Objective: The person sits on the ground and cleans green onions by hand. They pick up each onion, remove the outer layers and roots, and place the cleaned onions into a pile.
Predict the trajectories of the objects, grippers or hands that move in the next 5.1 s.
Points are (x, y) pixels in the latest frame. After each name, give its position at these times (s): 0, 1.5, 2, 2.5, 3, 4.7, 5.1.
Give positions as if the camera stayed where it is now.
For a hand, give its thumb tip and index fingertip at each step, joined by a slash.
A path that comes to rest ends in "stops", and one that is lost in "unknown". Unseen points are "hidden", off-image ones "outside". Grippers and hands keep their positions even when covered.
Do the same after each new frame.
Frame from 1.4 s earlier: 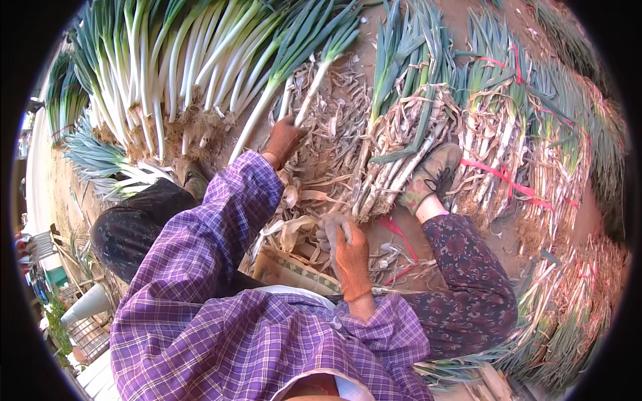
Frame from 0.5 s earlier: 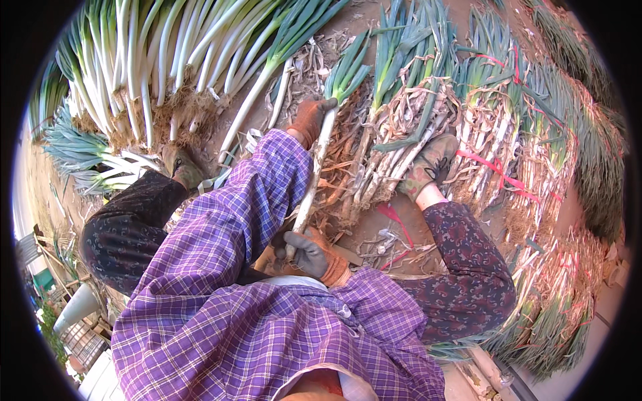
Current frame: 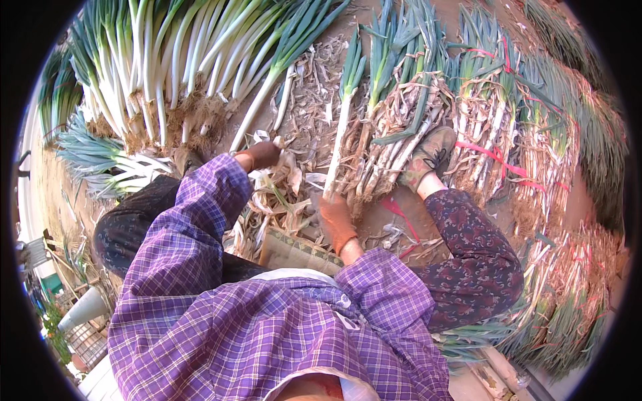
long white-stemmed green onion: (343, 118) (408, 154) (412, 137) (404, 160) (401, 164) (407, 164) (409, 159)
left hand: (278, 170)/(279, 161) (245, 166)/(243, 164) (362, 173)/(356, 169) (360, 165)/(354, 168) (362, 173)/(366, 168) (356, 162)/(355, 157) (375, 170)/(374, 167)
right hand: (314, 196)/(314, 200) (511, 144)/(500, 131) (476, 128)/(454, 121) (442, 140)/(428, 143) (455, 146)/(426, 139) (472, 145)/(443, 134) (473, 132)/(442, 126)

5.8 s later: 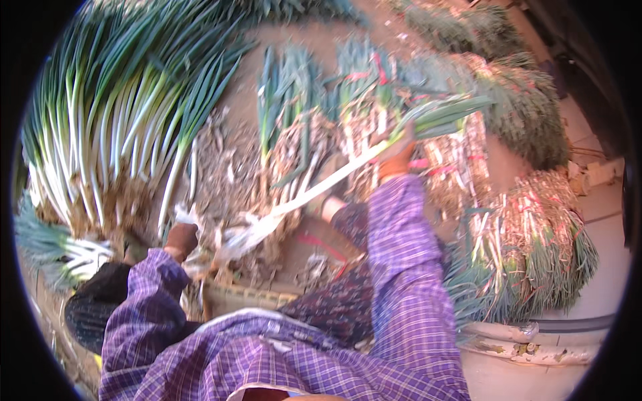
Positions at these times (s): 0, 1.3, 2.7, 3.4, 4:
long white-stemmed green onion: (356, 163) (292, 153) (61, 127) hidden hidden
left hand: (196, 238)/(194, 235) (263, 229)/(261, 232) (69, 148)/(66, 145) (271, 201)/(258, 191) (251, 179)/(249, 170)
right hand: (413, 123)/(398, 125) (291, 150)/(282, 156) (227, 219)/(229, 215) (273, 226)/(269, 226) (267, 225)/(267, 223)

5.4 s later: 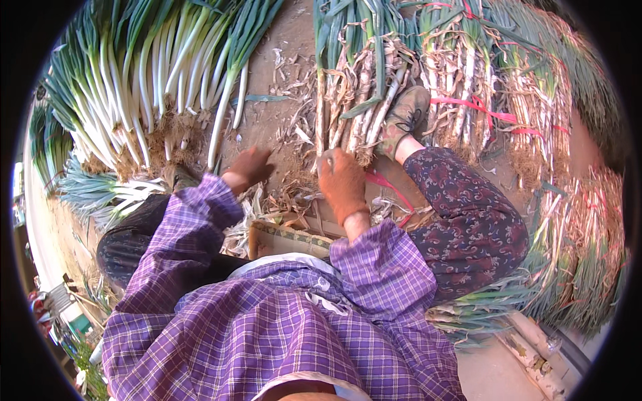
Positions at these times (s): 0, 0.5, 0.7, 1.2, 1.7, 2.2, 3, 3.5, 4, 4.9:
loose bunch of unpeeled green onions: (359, 78) (358, 81) (341, 72) (310, 55) (300, 62) stops
handful of unpeeled green onions: hidden hidden hidden (390, 85) (371, 85) (368, 95) (367, 92) (350, 66) (359, 70) (347, 60)
heap of dry onion peels: (263, 200) (215, 179) (215, 179) hidden hidden hidden hidden hidden hidden hidden
left hand: (270, 167)/(264, 160) (341, 163)/(328, 132) (317, 128)/(309, 101) (268, 108)/(264, 91) (355, 108)/(360, 109) (335, 161)/(337, 150) (343, 154)/(338, 148) (317, 121)/(316, 112) (320, 108)/(319, 110) (310, 102)/(303, 102)
right hand: (322, 160)/(331, 157) (370, 155)/(370, 156) (358, 137)/(352, 137) (362, 144)/(356, 143) (337, 151)/(324, 155) (346, 155)/(343, 159) (344, 162)/(337, 162) (363, 140)/(338, 127) (352, 131)/(338, 134) (339, 123)/(326, 122)

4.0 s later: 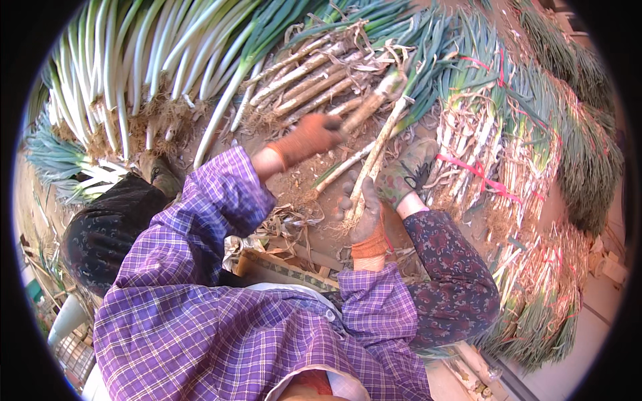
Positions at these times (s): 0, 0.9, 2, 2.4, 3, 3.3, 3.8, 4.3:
loose bunch of unpeeled green onions: (321, 72) (321, 72) (321, 72) (321, 72) (321, 72) (321, 72) (369, 127) (347, 139)
handful of unpeeled green onions: (395, 118) (393, 108) (381, 114) (388, 107) (376, 120) (360, 123) (414, 95) (372, 116)
left hand: (341, 142)/(337, 142) (336, 136)/(325, 131) (301, 107)/(299, 98) (305, 103)/(299, 91) (320, 148)/(311, 146) (326, 204)/(321, 196) (337, 176)/(336, 166) (318, 130)/(324, 115)
right hand: (372, 180)/(352, 175) (365, 174)/(349, 165) (377, 184)/(362, 167) (389, 184)/(370, 159) (359, 182)/(345, 173) (338, 188)/(322, 180) (427, 208)/(400, 163) (378, 192)/(359, 169)

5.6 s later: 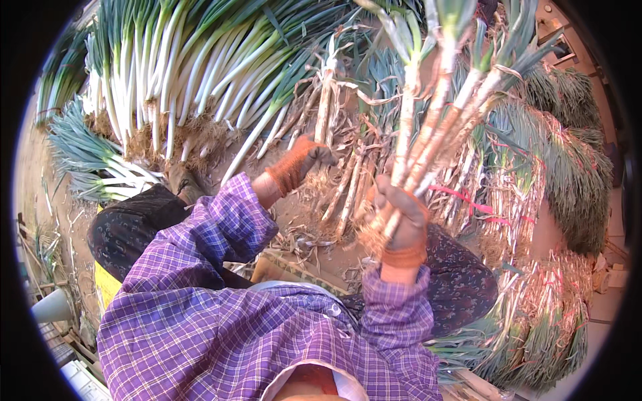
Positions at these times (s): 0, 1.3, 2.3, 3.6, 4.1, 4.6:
loose bunch of unpeeled green onions: (356, 170) (356, 170) (356, 170) (356, 170) (372, 164) (386, 128)
handful of unpeeled green onions: (436, 115) (358, 179) (470, 377) hidden hidden hidden
left hand: (327, 153)/(322, 164) (347, 176)/(360, 183) (529, 323)/(534, 310) (345, 201)/(350, 179) (350, 211)/(333, 193) (377, 152)/(382, 160)
right hand: (393, 196)/(386, 180) (319, 232)/(313, 227) (441, 372)/(447, 362) (445, 265)/(455, 256) (367, 207)/(384, 213) (397, 153)/(399, 157)

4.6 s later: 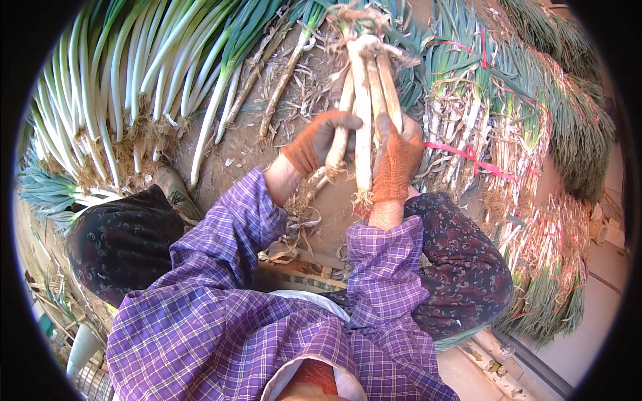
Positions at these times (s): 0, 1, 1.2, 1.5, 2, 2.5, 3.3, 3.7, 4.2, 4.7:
loose bunch of unpeeled green onions: (367, 85) (365, 119) stops
thick unpeeled green onion: hidden (310, 87) (288, 82) (310, 90) (303, 80) (309, 84) (312, 89) (299, 89) (289, 95) (268, 104)
thin unpeeled green onion: hidden hidden hidden hidden hidden hidden (351, 166) (377, 135) (340, 141) (331, 140)
brown-skinned green onion: hidden (389, 113) (382, 110) (329, 108) (332, 99) (331, 100) (264, 99) (264, 99) (264, 99) hidden
left hand: (358, 120)/(366, 128) (298, 125)/(302, 131) (278, 140)/(277, 138) (308, 153)/(311, 155) (316, 134)/(312, 132) (317, 155)/(317, 142) (310, 152)/(304, 123) (289, 141)/(293, 134) (271, 140)/(265, 127) (291, 165)/(290, 163)
right hand: (385, 118)/(387, 119) (397, 172)/(398, 166) (391, 172)/(391, 164) (331, 168)/(333, 154) (321, 154)/(313, 150) (311, 160)/(312, 152) (356, 218)/(346, 207) (364, 205)/(360, 194) (337, 181)/(326, 180) (318, 193)/(313, 195)

